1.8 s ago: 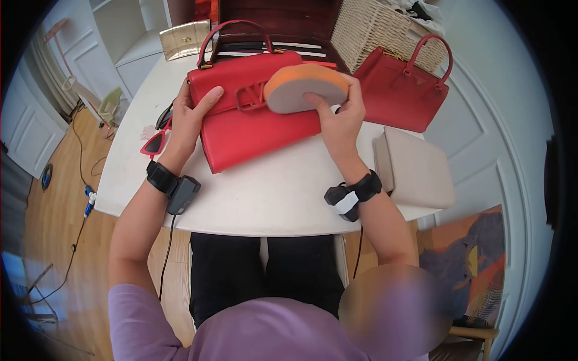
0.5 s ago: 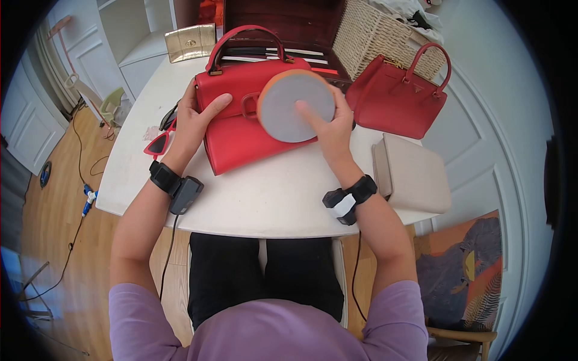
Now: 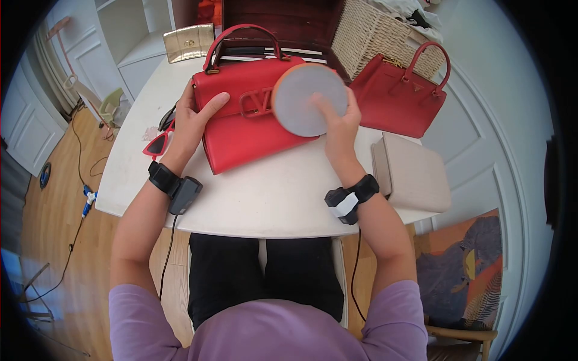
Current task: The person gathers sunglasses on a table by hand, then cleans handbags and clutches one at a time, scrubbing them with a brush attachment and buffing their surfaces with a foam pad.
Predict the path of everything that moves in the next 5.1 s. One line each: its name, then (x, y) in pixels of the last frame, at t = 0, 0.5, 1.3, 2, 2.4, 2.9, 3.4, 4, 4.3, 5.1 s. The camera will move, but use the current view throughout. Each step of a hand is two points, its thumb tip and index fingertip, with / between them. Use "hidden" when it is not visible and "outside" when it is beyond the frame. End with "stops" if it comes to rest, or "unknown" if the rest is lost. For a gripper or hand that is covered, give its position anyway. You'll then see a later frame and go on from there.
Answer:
round orange and gray foam pad: (310, 99) (268, 155) (273, 139) (330, 90) (334, 84) (296, 119) (314, 110) (292, 120) (311, 110) (316, 109)
right hand: (313, 97)/(322, 85) (276, 156)/(270, 132) (282, 138)/(280, 115) (335, 92)/(347, 85) (333, 93)/(352, 86) (314, 114)/(310, 106) (319, 112)/(320, 101) (304, 123)/(299, 107) (315, 115)/(320, 100) (321, 113)/(322, 102)

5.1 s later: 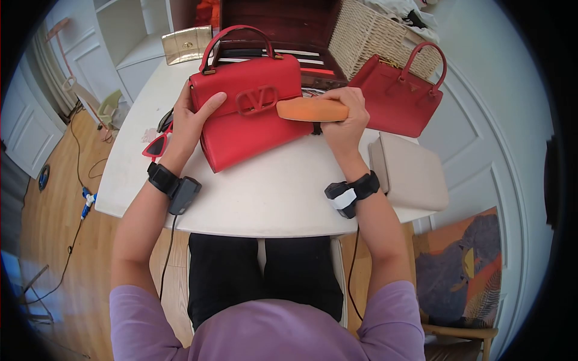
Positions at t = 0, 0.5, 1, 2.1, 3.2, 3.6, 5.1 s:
round orange and gray foam pad: (312, 110) (302, 113) (288, 125) (305, 112) (291, 122) (289, 126) (303, 118)
right hand: (317, 114)/(318, 103) (313, 118)/(309, 105) (303, 122)/(298, 112) (312, 115)/(312, 103) (303, 119)/(303, 111) (303, 118)/(303, 112) (311, 112)/(311, 105)

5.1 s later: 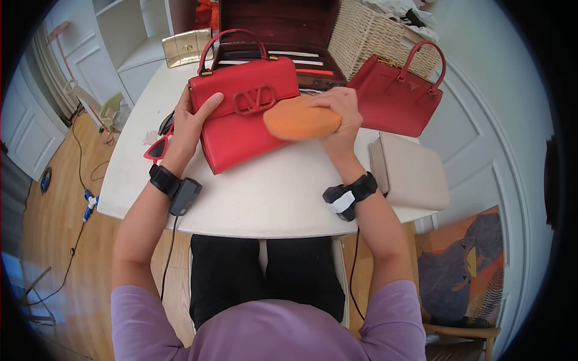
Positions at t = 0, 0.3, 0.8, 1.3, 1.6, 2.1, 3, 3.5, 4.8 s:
red flap handbag with V logo: hidden (250, 113) (250, 113) (250, 113) (250, 113) (250, 113) hidden hidden (260, 121)
round orange and gray foam pad: (302, 119) (306, 114) (303, 118) (288, 131) (301, 121) (288, 131) (290, 127) (311, 113) (317, 86)
right hand: (309, 114)/(309, 106) (312, 112)/(313, 104) (311, 113)/(312, 105) (303, 119)/(301, 113) (312, 113)/(311, 105) (302, 120)/(301, 116) (302, 119)/(300, 115) (318, 110)/(318, 104) (324, 99)/(333, 77)

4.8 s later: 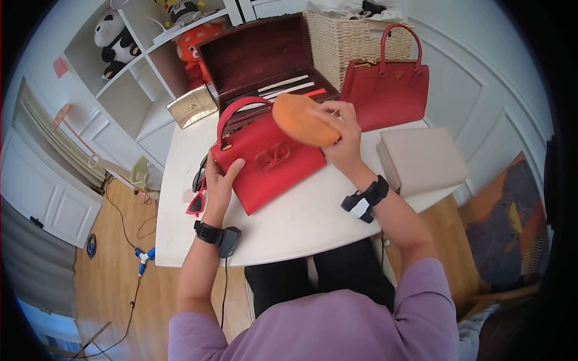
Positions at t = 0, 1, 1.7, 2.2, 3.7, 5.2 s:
red flap handbag with V logo: (271, 162) (258, 186) (272, 178) (294, 181) (269, 144) (232, 129)
round orange and gray foam pad: (305, 120) (220, 153) (259, 128) (264, 154) (310, 97) (317, 106)
left hand: (241, 159)/(226, 141) (244, 163)/(227, 142) (260, 185)/(248, 155) (259, 194)/(258, 170) (232, 159)/(223, 144) (209, 150)/(202, 139)
right hand: (315, 128)/(315, 109) (240, 158)/(214, 153) (271, 142)/(258, 120) (261, 151)/(257, 137) (306, 105)/(299, 100) (322, 124)/(318, 100)

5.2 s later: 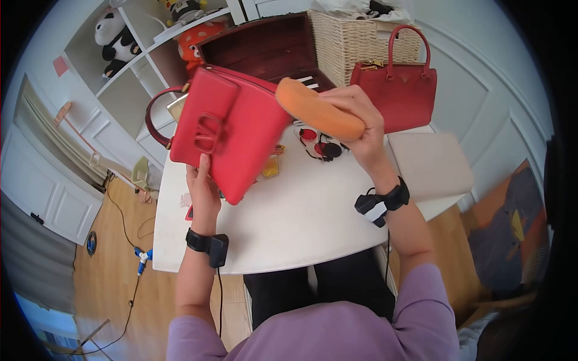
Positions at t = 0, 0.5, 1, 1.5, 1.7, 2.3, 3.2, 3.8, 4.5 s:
red flap handbag with V logo: (230, 133) (212, 120) (230, 122) (164, 113) (160, 129) (184, 120) (191, 112) stops
round orange and gray foam pad: (320, 110) (248, 210) (313, 115) (277, 185) (278, 186) (276, 198) (285, 206) (491, 161) (445, 172)
beige clutch with gold clasp: (431, 165) (431, 165) (431, 165) (431, 165) (431, 165) (431, 165) (431, 165) (431, 165) (371, 203)
left hand: (206, 154)/(200, 142) (212, 158)/(215, 148) (219, 160)/(218, 148) (155, 141)/(144, 140) (143, 144)/(133, 139) (179, 132)/(166, 121) (205, 94)/(200, 77) (396, 202)/(423, 159) (347, 244)/(347, 191)
right hand: (324, 130)/(321, 104) (274, 203)/(252, 197) (312, 132)/(316, 119) (287, 191)/(272, 173) (286, 195)/(270, 175) (284, 201)/(269, 182) (284, 213)/(272, 199) (498, 167)/(488, 151) (458, 179)/(449, 149)

